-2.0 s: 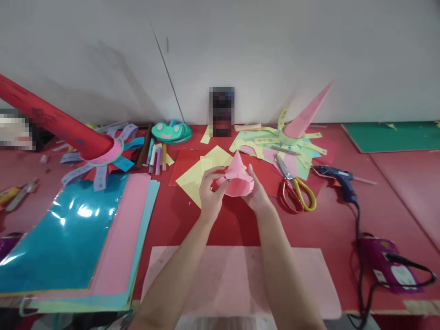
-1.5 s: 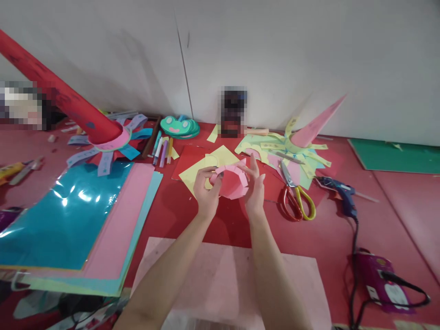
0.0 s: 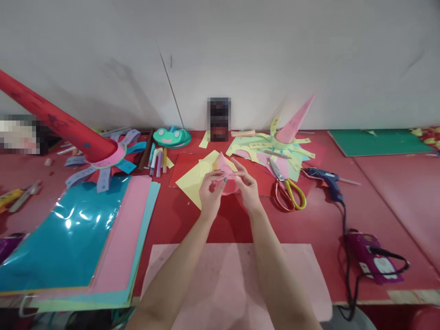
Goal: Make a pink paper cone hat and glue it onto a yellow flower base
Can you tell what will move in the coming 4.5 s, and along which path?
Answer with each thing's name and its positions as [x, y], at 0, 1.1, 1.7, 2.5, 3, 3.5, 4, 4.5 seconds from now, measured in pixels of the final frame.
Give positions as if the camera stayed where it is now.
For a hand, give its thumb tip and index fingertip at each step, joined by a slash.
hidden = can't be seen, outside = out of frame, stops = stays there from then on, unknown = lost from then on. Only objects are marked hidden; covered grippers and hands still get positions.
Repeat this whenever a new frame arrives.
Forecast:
pink paper cone with tabbed base: [226, 174] [237, 181] [240, 186] [242, 179] [231, 173] stops
left hand: [225, 178]/[224, 179] [220, 179]/[224, 177] [204, 178]/[213, 176] [238, 191]/[233, 172] [230, 182]/[226, 164] [230, 183]/[223, 165] [230, 185]/[222, 169] [223, 183]/[223, 169]
right hand: [234, 176]/[230, 177] [244, 168]/[230, 169] [231, 187]/[244, 166] [238, 193]/[242, 171] [231, 191]/[241, 172] [231, 192]/[240, 174] stops

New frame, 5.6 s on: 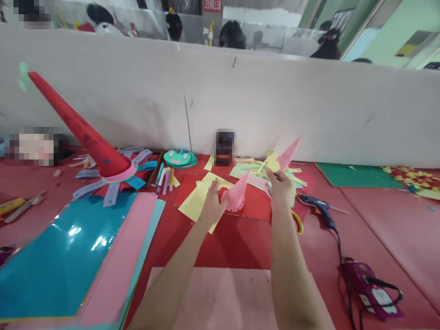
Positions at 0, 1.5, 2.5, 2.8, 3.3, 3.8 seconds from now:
yellow paper flower ring: [272, 163] [250, 171] [239, 174] [240, 176] [243, 179] [239, 182]
left hand: [224, 196]/[223, 180] [243, 184]/[243, 191] [210, 165]/[212, 170] [214, 167]/[216, 172] [215, 170]/[216, 179] [220, 168]/[221, 175]
right hand: [268, 167]/[267, 173] [248, 183]/[247, 186] [265, 190]/[262, 192] [266, 193]/[263, 195] [270, 196]/[271, 202] [262, 184]/[260, 192]

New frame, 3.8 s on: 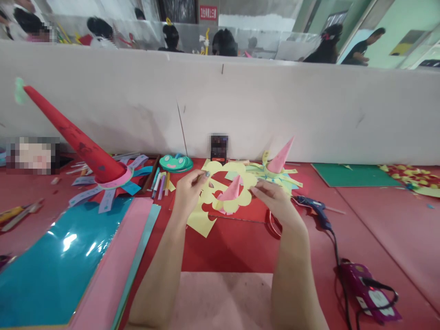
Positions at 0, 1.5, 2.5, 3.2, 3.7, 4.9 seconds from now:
yellow paper flower ring: hidden [242, 187] [233, 205] [233, 208] [229, 204] [223, 211]
left hand: [209, 173]/[211, 179] [218, 184]/[222, 180] [219, 197]/[229, 187] [221, 201]/[228, 192] [215, 191]/[221, 185] [214, 206]/[218, 201]
right hand: [251, 188]/[250, 195] [259, 185]/[252, 181] [248, 199]/[239, 196] [244, 208]/[236, 200] [244, 208]/[237, 201] [248, 204]/[242, 201]

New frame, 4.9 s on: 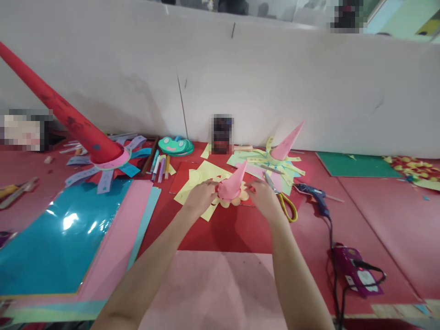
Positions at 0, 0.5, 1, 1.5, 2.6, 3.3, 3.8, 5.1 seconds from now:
pink paper cone with tabbed base: [233, 184] [231, 183] [232, 195] stops
yellow paper flower ring: [230, 194] [236, 204] [236, 204] [236, 204] [236, 204] [236, 204] [236, 204] [239, 191]
yellow sheet with flower-shaped cutout: [199, 187] [199, 187] [199, 187] [199, 187] [199, 187] [199, 187] [199, 187] [205, 199]
left hand: [215, 190]/[219, 185] [213, 203]/[217, 186] [206, 193]/[208, 184] [207, 194]/[208, 183] [175, 185]/[176, 178] [177, 199]/[175, 190] unknown
right hand: [249, 190]/[243, 187] [225, 189]/[237, 170] [243, 196]/[250, 183] [243, 196]/[249, 185] [245, 199]/[247, 187] [246, 200]/[245, 189] [244, 205]/[245, 192] [245, 189]/[245, 188]

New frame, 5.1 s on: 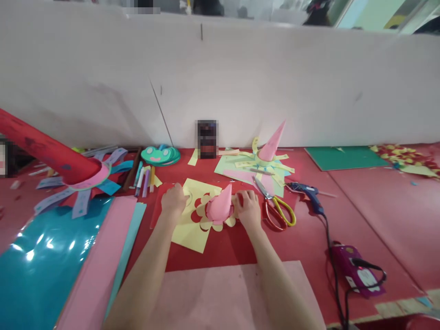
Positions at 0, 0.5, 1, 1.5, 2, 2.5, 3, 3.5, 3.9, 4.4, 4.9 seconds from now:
yellow paper flower ring: [217, 212] [212, 212] [208, 213] [207, 218] [208, 225] [213, 227] [213, 237] [215, 234] [217, 230] [219, 229] [223, 227]
yellow sheet with flower-shaped cutout: [193, 214] [194, 213] [185, 207] [169, 202] [163, 201] stops
left hand: [185, 195]/[181, 191] [188, 197]/[182, 190] [173, 188]/[175, 175] [168, 183]/[166, 168] [208, 221]/[212, 216] [199, 224]/[207, 219] [202, 224]/[212, 219] [206, 227]/[217, 222] [212, 226]/[219, 221] [220, 228]/[219, 223] [216, 202]/[222, 192]
right hand: [237, 196]/[236, 195] [238, 198]/[236, 196] [239, 198]/[237, 197] [240, 198]/[237, 198] [236, 224]/[229, 220] [237, 226]/[227, 221] [238, 223]/[231, 220] [239, 225]/[229, 222] [233, 225]/[226, 223] stops

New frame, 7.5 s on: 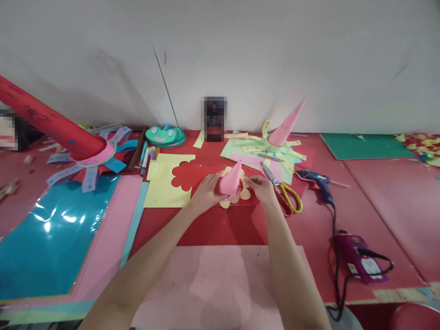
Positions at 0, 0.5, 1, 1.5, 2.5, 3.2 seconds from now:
left hand: [229, 195]/[226, 172] [228, 193]/[225, 172] [227, 193]/[225, 171] [227, 195]/[224, 171] [220, 199]/[216, 182] [217, 197]/[215, 196]
right hand: [243, 176]/[246, 180] [242, 178]/[248, 179] [244, 181]/[246, 181] [240, 189]/[239, 182] [238, 194]/[236, 191] [235, 194]/[236, 191]

